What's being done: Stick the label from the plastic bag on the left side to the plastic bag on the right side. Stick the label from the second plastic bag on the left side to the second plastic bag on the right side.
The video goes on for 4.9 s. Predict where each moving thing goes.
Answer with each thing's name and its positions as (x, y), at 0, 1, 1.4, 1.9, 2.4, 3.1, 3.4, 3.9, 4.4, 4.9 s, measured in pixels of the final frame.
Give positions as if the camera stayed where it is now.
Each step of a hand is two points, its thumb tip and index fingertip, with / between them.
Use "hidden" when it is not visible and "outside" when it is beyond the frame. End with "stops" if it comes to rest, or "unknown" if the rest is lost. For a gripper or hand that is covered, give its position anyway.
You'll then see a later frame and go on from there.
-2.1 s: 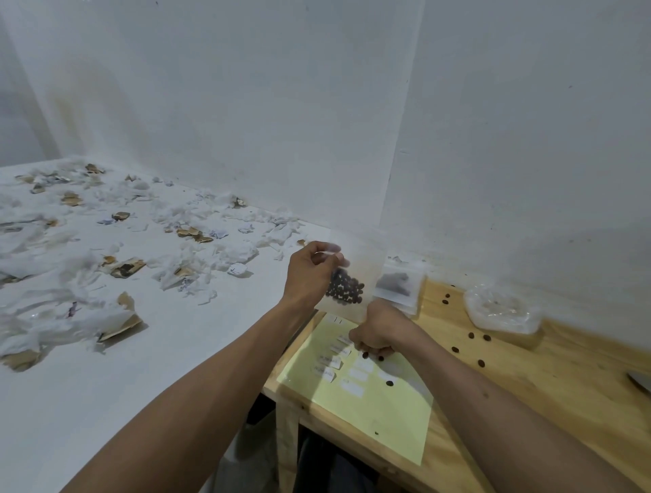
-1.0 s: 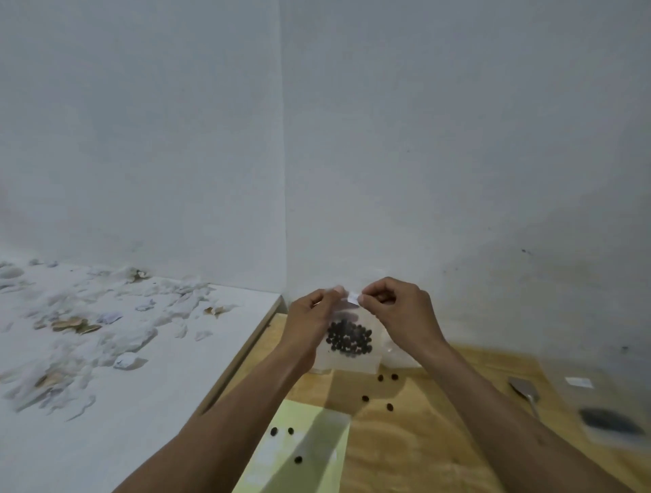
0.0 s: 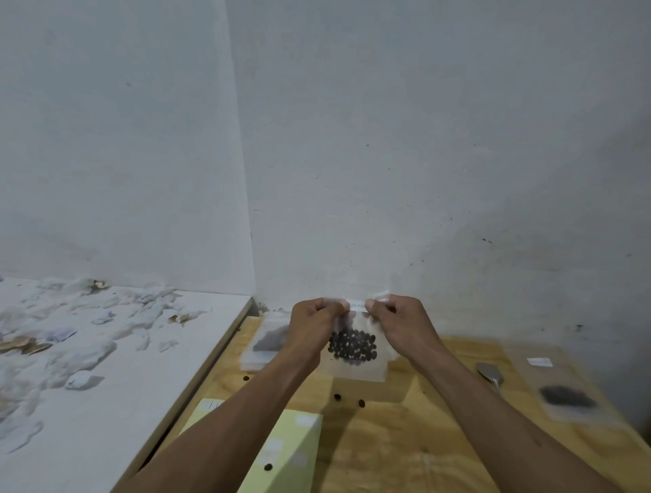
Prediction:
clear pouch of dark beans: (356, 338) (561, 368) (568, 384) stops
clear pouch of dark beans: (269, 340) (269, 340) (269, 340) (269, 340) (269, 340) (269, 340) (273, 338) (241, 320) (184, 355) (182, 365)
small white label: (357, 306) (546, 341) (553, 362) (545, 364) stops
left hand: (346, 304)/(349, 315) (462, 400)/(435, 365) (463, 401)/(436, 366) (464, 402)/(438, 366) (471, 405)/(444, 370) (263, 320)/(253, 320) (253, 346)/(246, 357) (217, 302)/(217, 306) (159, 335)/(162, 337) (161, 342)/(166, 348)
right hand: (371, 299)/(364, 316) (587, 370)/(586, 350) (599, 391)/(593, 373) (526, 378)/(560, 362) (516, 363)/(549, 349) (323, 326)/(326, 340) (293, 348)/(301, 360) (272, 334)/(273, 337) (227, 441)/(227, 421) (213, 427)/(226, 437)

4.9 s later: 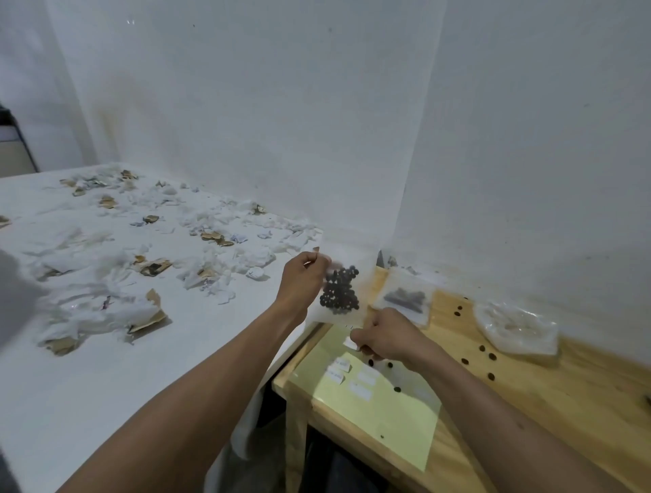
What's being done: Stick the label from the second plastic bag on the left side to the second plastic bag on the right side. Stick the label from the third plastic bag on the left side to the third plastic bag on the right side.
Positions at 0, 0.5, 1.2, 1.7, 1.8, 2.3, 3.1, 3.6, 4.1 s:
clear pouch of dark beans: (341, 283) (394, 289) (518, 289) outside outside outside outside outside outside
small white label: (351, 342) (410, 255) (542, 253) outside outside outside outside outside outside
left hand: (328, 259)/(332, 264) (383, 244)/(388, 250) (526, 257)/(521, 254) (645, 302)/(646, 294) outside outside outside outside (435, 279)/(419, 276)
right hand: (358, 339)/(371, 349) (416, 258)/(410, 255) (529, 253)/(544, 255) outside outside outside outside outside (488, 294)/(477, 304)

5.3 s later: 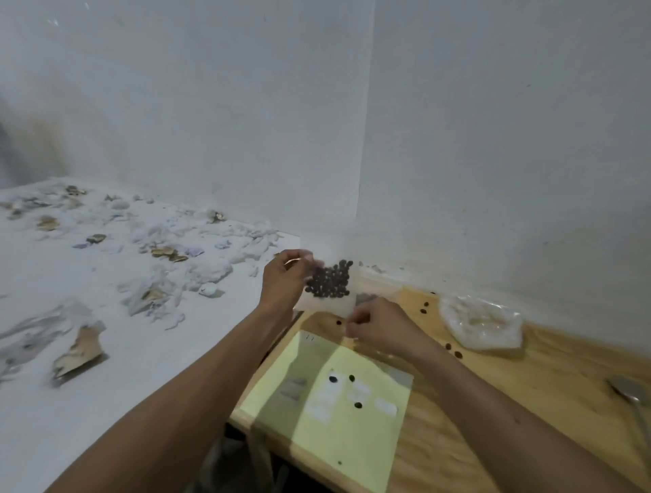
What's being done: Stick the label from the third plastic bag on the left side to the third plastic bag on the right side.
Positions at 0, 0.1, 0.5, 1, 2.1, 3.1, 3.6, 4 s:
clear pouch of dark beans: (330, 274) (322, 278) (293, 305) (325, 314) (394, 280) (464, 284) outside outside
small white label: hidden hidden (292, 403) (332, 296) (395, 254) (470, 254) outside outside
left hand: (311, 258)/(310, 257) (303, 264)/(302, 260) (277, 291)/(278, 285) (313, 278)/(320, 282) (390, 258)/(389, 256) (446, 265)/(429, 260) (635, 367)/(592, 320) outside
right hand: (347, 327)/(347, 335) (327, 349)/(336, 355) (304, 387)/(318, 386) (340, 290)/(355, 302) (399, 254)/(402, 268) (476, 279)/(484, 268) outside outside

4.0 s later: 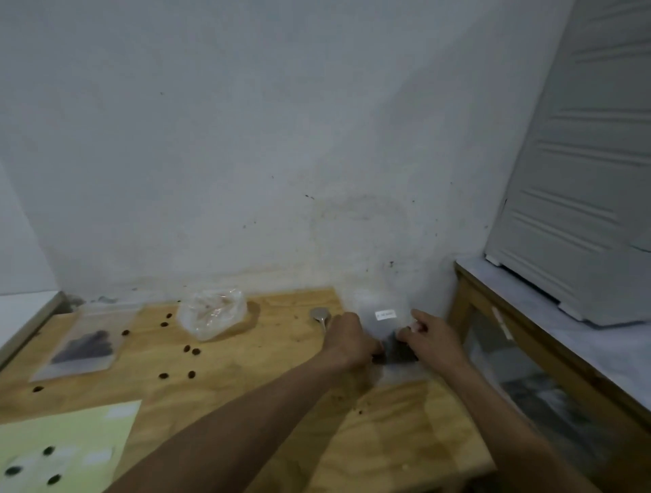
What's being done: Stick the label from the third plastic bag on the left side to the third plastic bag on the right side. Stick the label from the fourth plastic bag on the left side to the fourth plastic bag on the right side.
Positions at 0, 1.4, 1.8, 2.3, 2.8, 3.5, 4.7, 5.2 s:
clear pouch of dark beans: (390, 335) (371, 334) stops
clear pouch of dark beans: (87, 344) (87, 344) (85, 343) (80, 329) outside outside (126, 298) (168, 281)
small white label: hidden hidden hidden hidden hidden outside (125, 263) (161, 249)
left hand: (380, 347)/(366, 342) (98, 317)/(84, 319) (78, 339)/(64, 336) (56, 320)/(54, 320) outside outside (135, 266)/(135, 266) (167, 254)/(167, 249)
right hand: (403, 335)/(411, 341) (156, 311)/(158, 305) (134, 325)/(129, 317) (123, 295)/(123, 293) (27, 387)/(28, 397) outside (139, 257)/(161, 256) (181, 246)/(183, 252)

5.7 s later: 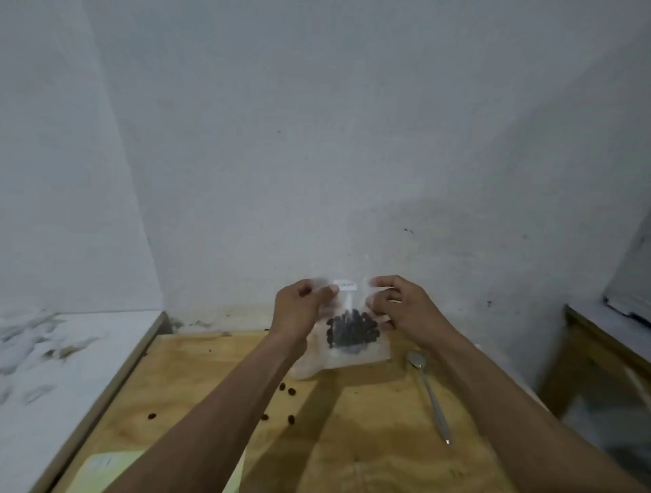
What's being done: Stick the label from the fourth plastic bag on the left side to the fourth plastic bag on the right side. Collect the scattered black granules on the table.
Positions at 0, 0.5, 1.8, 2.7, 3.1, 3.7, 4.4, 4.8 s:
clear pouch of dark beans: (352, 321) (519, 402) (543, 451) hidden hidden hidden hidden hidden
small white label: (346, 286) (505, 364) (524, 416) hidden hidden hidden hidden hidden
dark coffee bean: (257, 355) (257, 355) (257, 355) (257, 355) (257, 355) (261, 332) hidden hidden
left hand: (334, 289)/(328, 288) (486, 394)/(474, 387) (277, 336)/(261, 320) (239, 372)/(210, 353) (239, 373)/(211, 354) (238, 372)/(214, 358) (126, 428)/(89, 389) (137, 421)/(120, 374)
right hand: (368, 298)/(369, 285) (522, 377)/(528, 359) (354, 345)/(355, 328) (264, 344)/(256, 348) (256, 338)/(261, 348) (256, 325)/(254, 328) (139, 418)/(146, 415) (192, 368)/(185, 375)

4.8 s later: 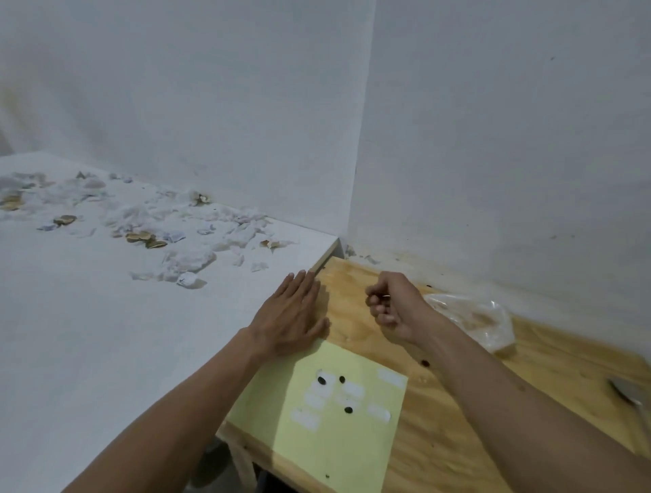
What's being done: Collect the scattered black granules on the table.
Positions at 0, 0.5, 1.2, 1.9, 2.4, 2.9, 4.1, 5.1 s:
dark coffee bean: (321, 380) (321, 380) (321, 380) (321, 380) (365, 362) hidden hidden hidden
dark coffee bean: (458, 354) (458, 354) (458, 354) (458, 354) (458, 354) (458, 354) (484, 354) hidden
left hand: (328, 315)/(314, 275) (356, 314)/(347, 287) (355, 314)/(346, 287) (354, 316)/(346, 289) (354, 316)/(346, 289) (355, 316)/(345, 291) (408, 331)/(400, 301) (409, 330)/(401, 302)
right hand: (374, 292)/(369, 296) (405, 310)/(402, 313) (337, 377)/(338, 366) (326, 357)/(335, 367) (346, 356)/(352, 366) (343, 415)/(349, 408) (484, 347)/(476, 348) (437, 351)/(450, 371)

